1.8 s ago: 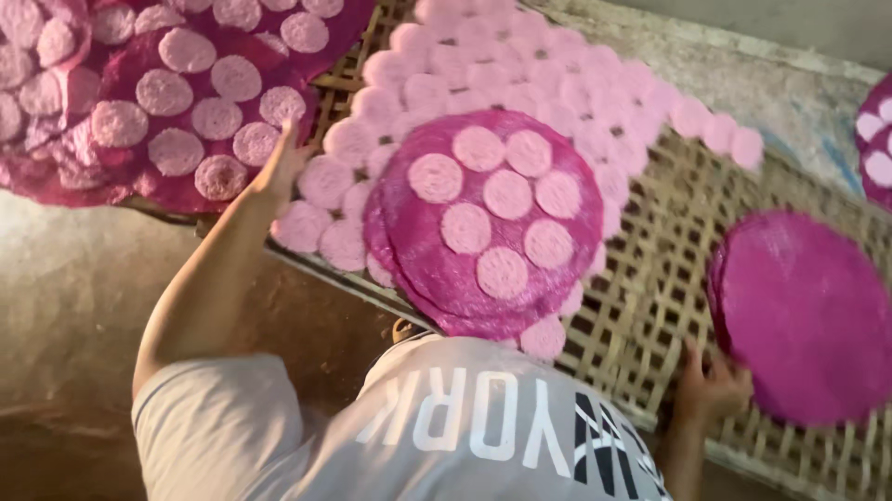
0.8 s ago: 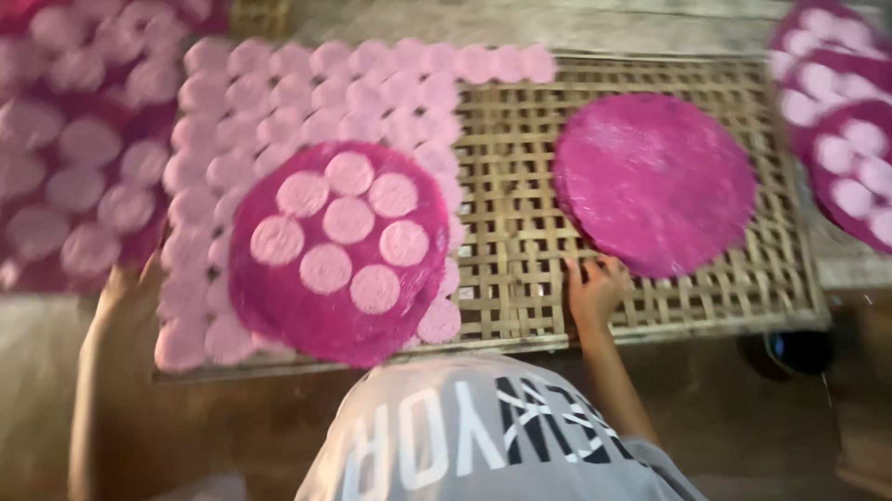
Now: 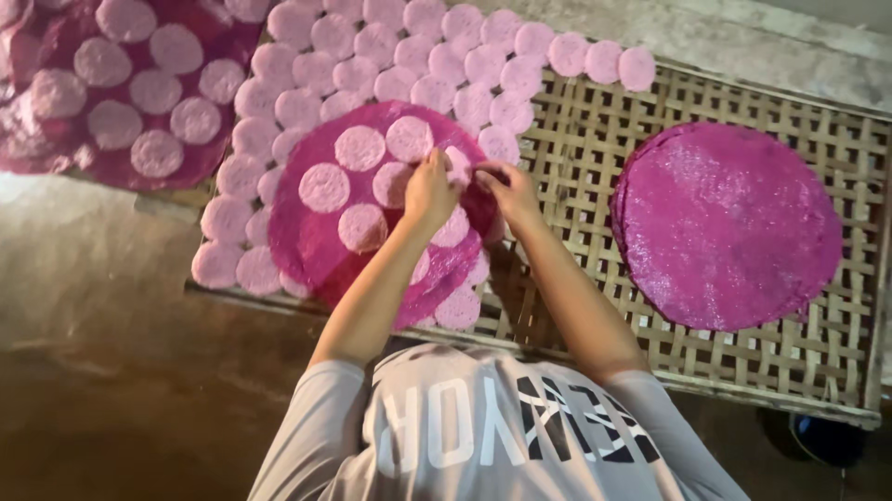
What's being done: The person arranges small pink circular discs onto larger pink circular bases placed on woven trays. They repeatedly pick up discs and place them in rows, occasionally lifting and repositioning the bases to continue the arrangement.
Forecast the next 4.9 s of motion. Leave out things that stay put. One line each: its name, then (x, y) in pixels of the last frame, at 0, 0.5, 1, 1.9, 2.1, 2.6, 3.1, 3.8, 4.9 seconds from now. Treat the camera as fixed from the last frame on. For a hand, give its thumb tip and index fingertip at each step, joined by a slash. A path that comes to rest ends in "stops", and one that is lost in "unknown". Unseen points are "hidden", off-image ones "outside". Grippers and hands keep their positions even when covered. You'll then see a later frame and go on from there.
small pink disc: (453, 167) (552, 108) (550, 90) (541, 105) stops
small pink disc: (408, 139) (408, 139) (408, 139) (533, 134) (538, 125) (526, 138) stops
small pink disc: (360, 147) (360, 147) (360, 147) (360, 147) (360, 147) (360, 147) (386, 164) (530, 186) (513, 169)
small pink disc: (393, 184) (393, 184) (393, 184) (393, 184) (393, 184) (393, 184) (393, 184) (393, 184) (505, 224)
left hand: (466, 184)/(450, 163) (537, 123)/(539, 121) (513, 101)/(514, 80) (518, 139)/(513, 127) (524, 135)/(521, 119) (354, 163)/(328, 143) (385, 155)/(382, 147) (511, 183)/(514, 172) (478, 225)/(473, 204)
right hand: (481, 172)/(478, 168) (560, 125)/(556, 118) (557, 104)/(569, 88) (545, 139)/(545, 125) (547, 137)/(553, 121) (513, 149)/(521, 126) (436, 191)/(427, 186) (543, 193)/(542, 176) (521, 224)/(514, 212)

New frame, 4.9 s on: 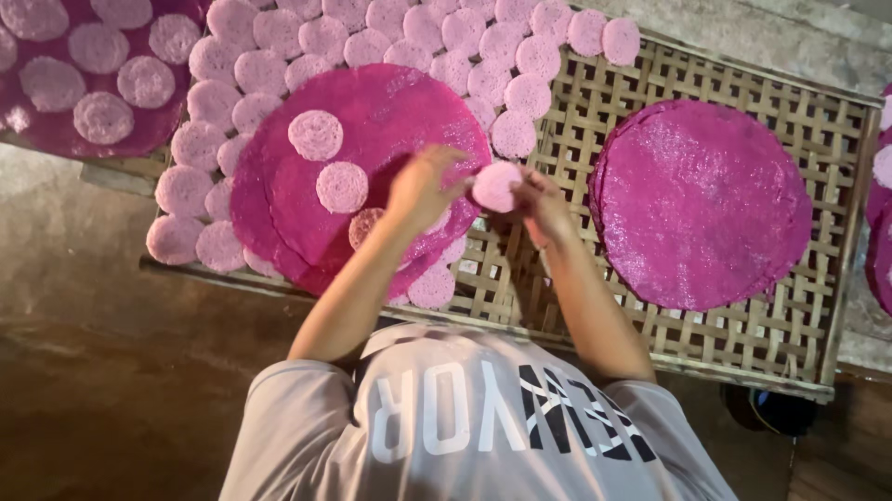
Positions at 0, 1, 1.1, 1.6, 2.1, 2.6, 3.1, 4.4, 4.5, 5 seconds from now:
small pink disc: (498, 186) (502, 161) (504, 157) (495, 147) stops
small pink disc: (438, 217) (438, 217) (438, 217) (467, 217) (483, 199) (471, 158) stops
small pink disc: (368, 228) (368, 228) (368, 228) (368, 228) (368, 228) (391, 237) (468, 245) (437, 217) stops
small pink disc: (341, 186) (341, 186) (341, 186) (341, 186) (341, 186) (341, 186) (331, 170) (428, 261) stops
small pink disc: (315, 135) (315, 135) (315, 135) (315, 135) (315, 135) (315, 135) (315, 135) (298, 114) (303, 117) (316, 111)
left hand: (468, 184)/(466, 160) (284, 113)/(290, 106) (365, 148)/(362, 132) (469, 204)/(468, 182) (466, 203)/(472, 183) (402, 245)/(400, 227) (329, 176)/(321, 139) (332, 154)/(305, 113) (331, 147)/(301, 112) (316, 114)/(304, 79)
right hand: (515, 185)/(508, 171) (525, 162)/(530, 140) (528, 160)/(535, 136) (500, 215)/(489, 208) (508, 208)/(513, 191) (442, 255)/(424, 245) (484, 249)/(488, 229) (498, 238)/(510, 222) (510, 215)/(520, 204) (519, 181)/(529, 169)

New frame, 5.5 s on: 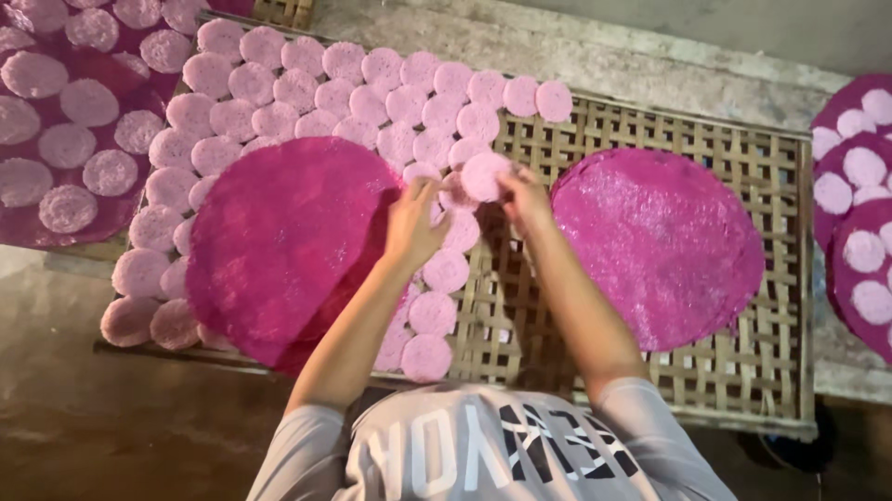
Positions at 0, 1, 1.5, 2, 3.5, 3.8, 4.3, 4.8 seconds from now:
round magenta sheet: (295, 248) (290, 248) (480, 192) (636, 237) stops
small pink disc: (485, 175) (505, 124) stops
small pink disc: hidden hidden (316, 213) (300, 203) (489, 151) stops
small pink disc: hidden hidden (361, 207) (361, 207) (465, 195) (482, 186) (466, 179) (466, 179)
small pink disc: hidden hidden (364, 255) (364, 255) (364, 255) (364, 255) (368, 237) (447, 234)
left hand: (447, 221)/(441, 187) (362, 205)/(357, 195) (513, 196)/(526, 171) (354, 213)/(347, 195) (463, 200)/(464, 178) (476, 192)/(477, 174) (367, 242)/(366, 220) (371, 238)/(361, 217)
right hand: (504, 173)/(502, 161) (554, 114)/(567, 107) (553, 186)/(555, 184) unknown

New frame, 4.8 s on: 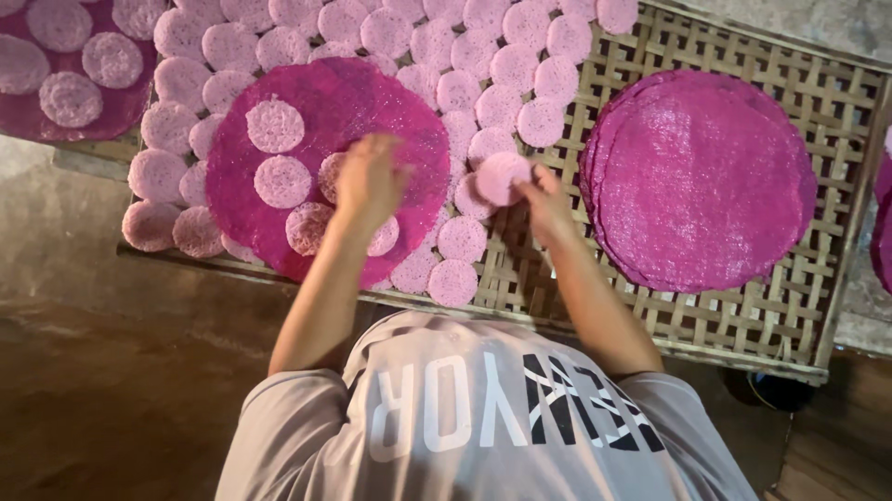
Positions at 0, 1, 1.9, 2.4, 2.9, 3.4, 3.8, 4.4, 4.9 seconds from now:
small pink disc: (503, 178) (521, 161) stops
small pink disc: (334, 177) (517, 227) (503, 194) stops
small pink disc: (381, 234) (381, 234) (443, 250) (492, 250) (487, 219) stops
small pink disc: (309, 228) (309, 228) (309, 228) (309, 228) (321, 190) (424, 244) (470, 278) (482, 252) (482, 252)
small pink disc: (275, 125) (275, 125) (275, 125) (275, 125) (275, 125) (275, 125) (276, 108) (278, 94) (520, 81)
left hand: (412, 176)/(401, 151) (502, 213)/(508, 189) (440, 256)/(437, 233) (486, 235)/(489, 223) (320, 193)/(316, 154) (427, 262)/(424, 237) (409, 211)/(404, 187) (277, 99)/(249, 89) (482, 139)/(476, 110)
right hand: (513, 182)/(513, 165) (525, 228)/(525, 211) (473, 248)/(449, 245) (506, 253)/(513, 235) (516, 234)/(522, 216) (481, 234)/(452, 234) (483, 288)/(485, 260) (511, 249)/(523, 226) (526, 88)/(520, 79)

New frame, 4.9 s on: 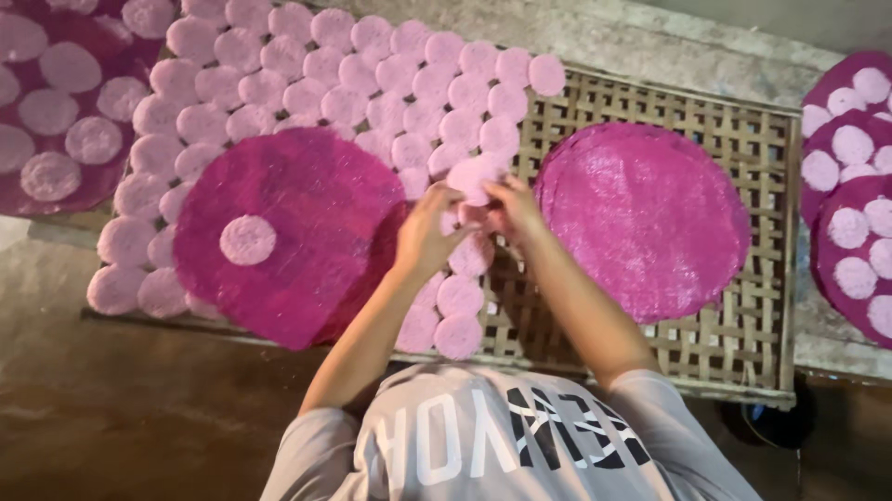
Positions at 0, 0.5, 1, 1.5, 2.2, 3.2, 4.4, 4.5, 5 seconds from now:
round magenta sheet: (288, 234) (288, 234) (288, 234) (288, 234) (303, 234) (624, 150) (664, 233) (652, 247) (599, 357)
small pink disc: (475, 178) (528, 103) (546, 84) stops
small pink disc: (247, 239) (253, 233) (512, 113) (595, 66) (511, 144) stops
left hand: (454, 226)/(446, 202) (239, 244)/(215, 233) (416, 171)/(412, 158) (432, 194)/(424, 170) (350, 251)/(332, 233) (445, 207)/(446, 181) (572, 242)/(536, 198) (532, 263)/(504, 223) (255, 424)/(225, 413)
right hand: (492, 179)/(486, 172) (530, 114)/(534, 99) (503, 132)/(495, 132) (584, 81)/(595, 57) (463, 114)/(462, 97) (715, 165)/(721, 169) (745, 253)/(789, 235) (724, 264)/(773, 260) (337, 324)/(326, 299)

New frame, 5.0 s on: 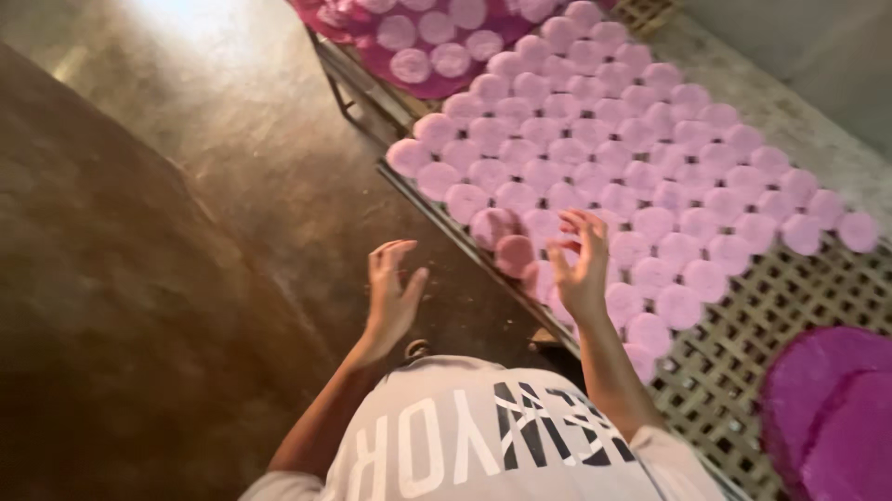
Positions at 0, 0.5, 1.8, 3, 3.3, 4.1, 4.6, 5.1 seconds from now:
magenta sheets holding pink discs: hidden hidden (466, 34) outside outside outside (530, 76) (545, 163)
left hand: (425, 274)/(416, 247) (375, 171)/(371, 150) outside outside outside outside (475, 19)/outside (541, 77)/(552, 69)
right hand: (555, 245)/(566, 218) (555, 127)/(559, 113) (535, 42)/(550, 44) outside (514, 27)/(523, 32) outside (577, 129)/(579, 136) (612, 223)/(626, 212)

